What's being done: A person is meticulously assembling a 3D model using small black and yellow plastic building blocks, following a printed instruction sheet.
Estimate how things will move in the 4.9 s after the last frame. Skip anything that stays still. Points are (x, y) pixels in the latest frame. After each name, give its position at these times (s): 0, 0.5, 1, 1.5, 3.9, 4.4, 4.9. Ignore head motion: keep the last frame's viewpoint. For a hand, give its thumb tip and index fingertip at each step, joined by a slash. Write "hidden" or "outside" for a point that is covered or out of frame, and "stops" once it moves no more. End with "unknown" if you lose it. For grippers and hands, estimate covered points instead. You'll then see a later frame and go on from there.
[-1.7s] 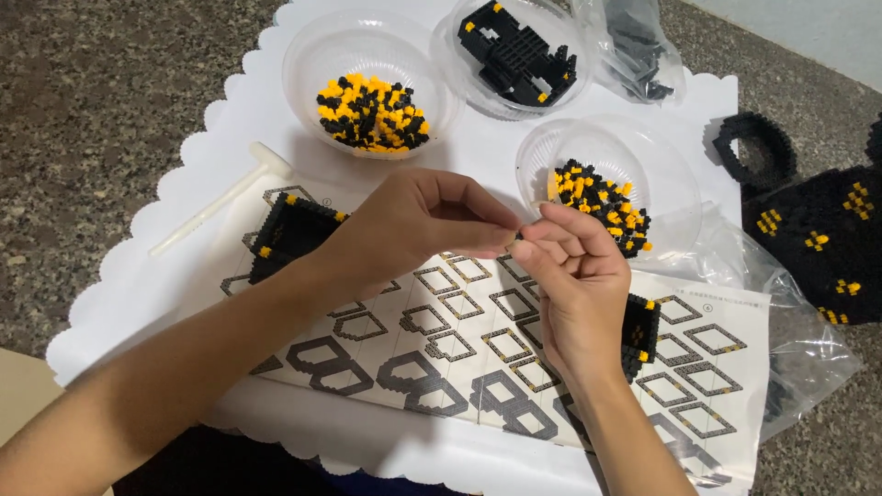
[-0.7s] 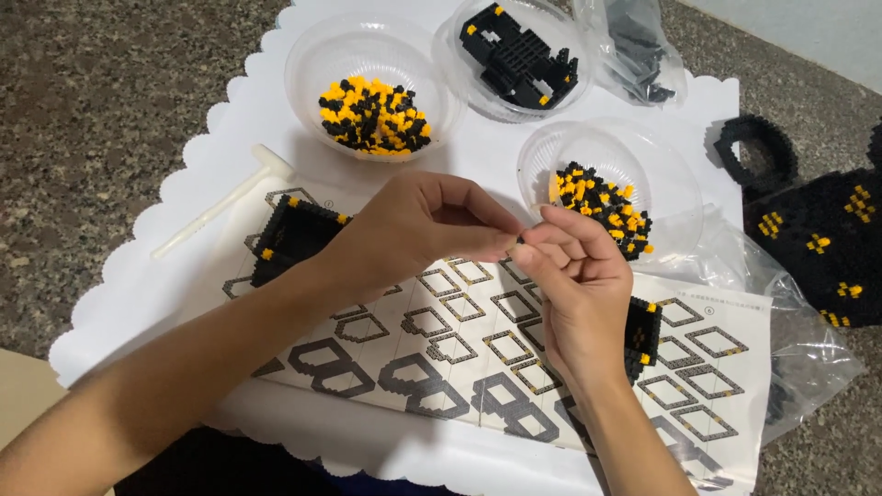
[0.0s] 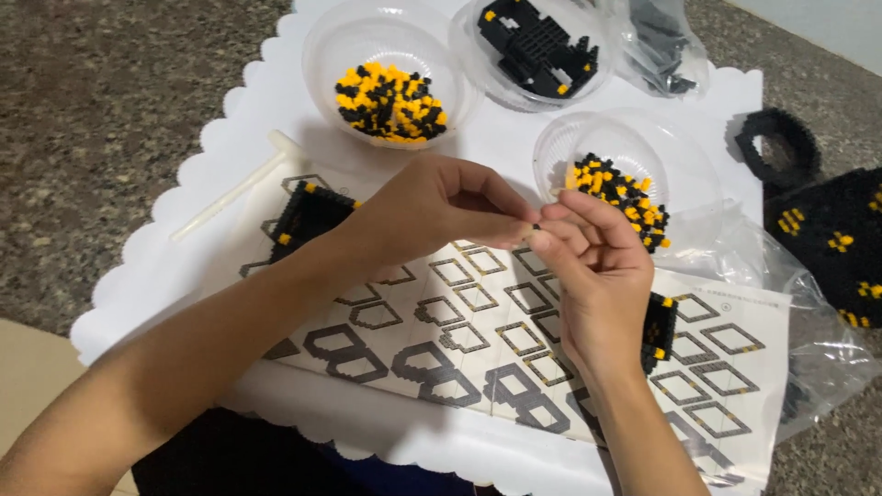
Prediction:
small white plastic hammer: (240, 187) (240, 187) (226, 169) (213, 153) (223, 217) stops
small black and yellow block piece: (533, 229) (527, 232) (472, 259) (461, 267) (473, 256) (469, 261) (477, 255)
left hand: (528, 237)/(533, 222) (521, 236)/(528, 221) (355, 183)/(363, 153) (186, 183)/(191, 155) unknown
right hand: (535, 238)/(569, 195) (531, 241)/(554, 207) (480, 266)/(480, 247) (469, 274)/(463, 248) (483, 274)/(477, 234) (483, 275)/(475, 236) (484, 268)/(481, 232)

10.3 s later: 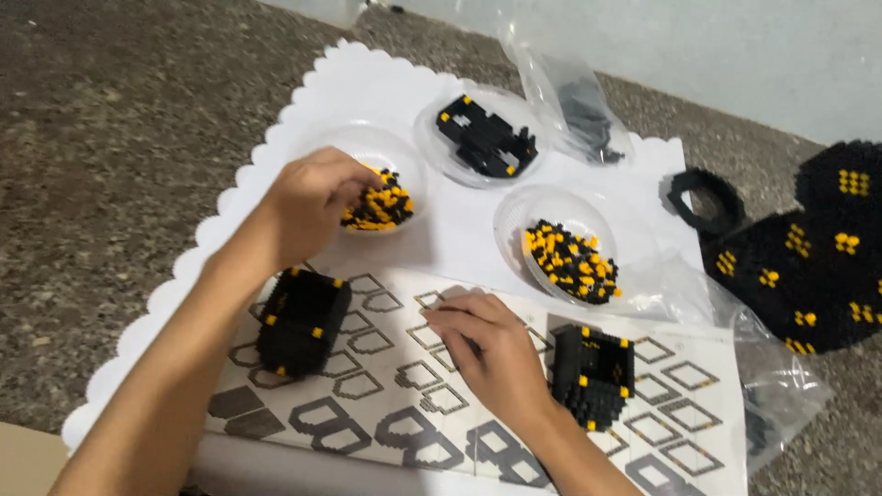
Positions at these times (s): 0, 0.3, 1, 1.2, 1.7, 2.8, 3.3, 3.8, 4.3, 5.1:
small black and yellow block piece: (429, 321) (440, 315) (484, 291) (485, 290) (484, 289) (480, 293) (480, 295) (477, 296) (479, 299) (477, 304)
left hand: (339, 189)/(376, 189) (344, 177)/(369, 176) (482, 299)/(488, 289) (481, 290)/(489, 284) (478, 286)/(487, 276) (471, 282)/(483, 270) (471, 283)/(481, 273) (475, 288)/(480, 276) (477, 289)/(482, 285) (476, 301)/(480, 284)
right hand: (438, 327)/(423, 315) (447, 324)/(431, 305) (480, 303)/(494, 266) (482, 302)/(498, 262) (483, 301)/(502, 262) (480, 307)/(504, 265) (478, 307)/(503, 266) (476, 309)/(500, 268) (478, 309)/(504, 275) (479, 313)/(506, 274)

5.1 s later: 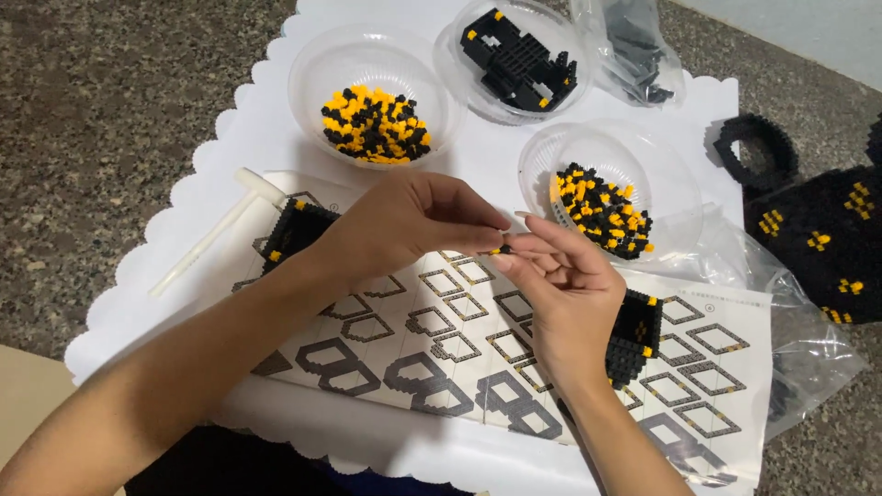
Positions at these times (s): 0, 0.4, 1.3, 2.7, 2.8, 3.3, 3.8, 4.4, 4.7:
small black and yellow block piece: (500, 249) (500, 250) (512, 230) (505, 239) (511, 235) stops
tiny black block: hidden hidden (500, 226) (492, 232) (499, 227) (518, 228) stops
left hand: (501, 245)/(505, 227) (499, 244)/(504, 228) (504, 240)/(515, 214) (500, 250)/(511, 218) (502, 245)/(511, 218) (500, 230)/(509, 208) (502, 236)/(505, 218) stops
right hand: (500, 260)/(534, 218) (498, 262)/(541, 206) (516, 248)/(545, 213) (512, 248)/(532, 224) (515, 247)/(537, 221) (522, 241)/(538, 218) stops

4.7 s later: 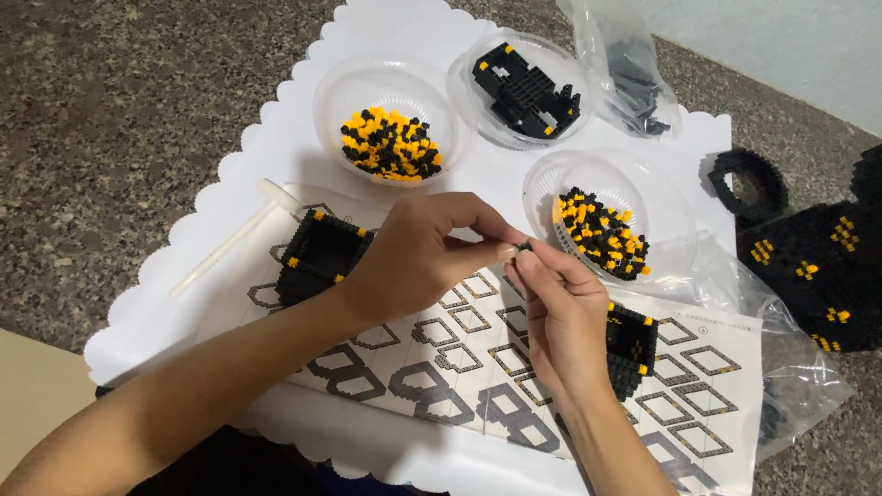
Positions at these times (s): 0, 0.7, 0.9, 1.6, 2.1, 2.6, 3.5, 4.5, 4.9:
small white plastic hammer: (233, 238) (233, 238) (233, 238) (429, 272) (467, 285) (476, 301) (468, 287) stops
small black and yellow block piece: (522, 248) (486, 247) (464, 269) (464, 283) (487, 290) (485, 292) stops
left hand: (509, 248)/(512, 238) (442, 227)/(461, 207) (285, 229)/(275, 189) (402, 297)/(411, 279) (444, 293)/(456, 283) (448, 301)/(451, 311) (436, 299)/(445, 299) (442, 304)/(447, 305) (435, 307)/(440, 306)
right hand: (529, 261)/(533, 244) (501, 260)/(498, 242) (467, 278)/(466, 269) (472, 292)/(465, 284) (499, 301)/(501, 256) (489, 306)/(494, 261) (481, 309)/(492, 265) stops

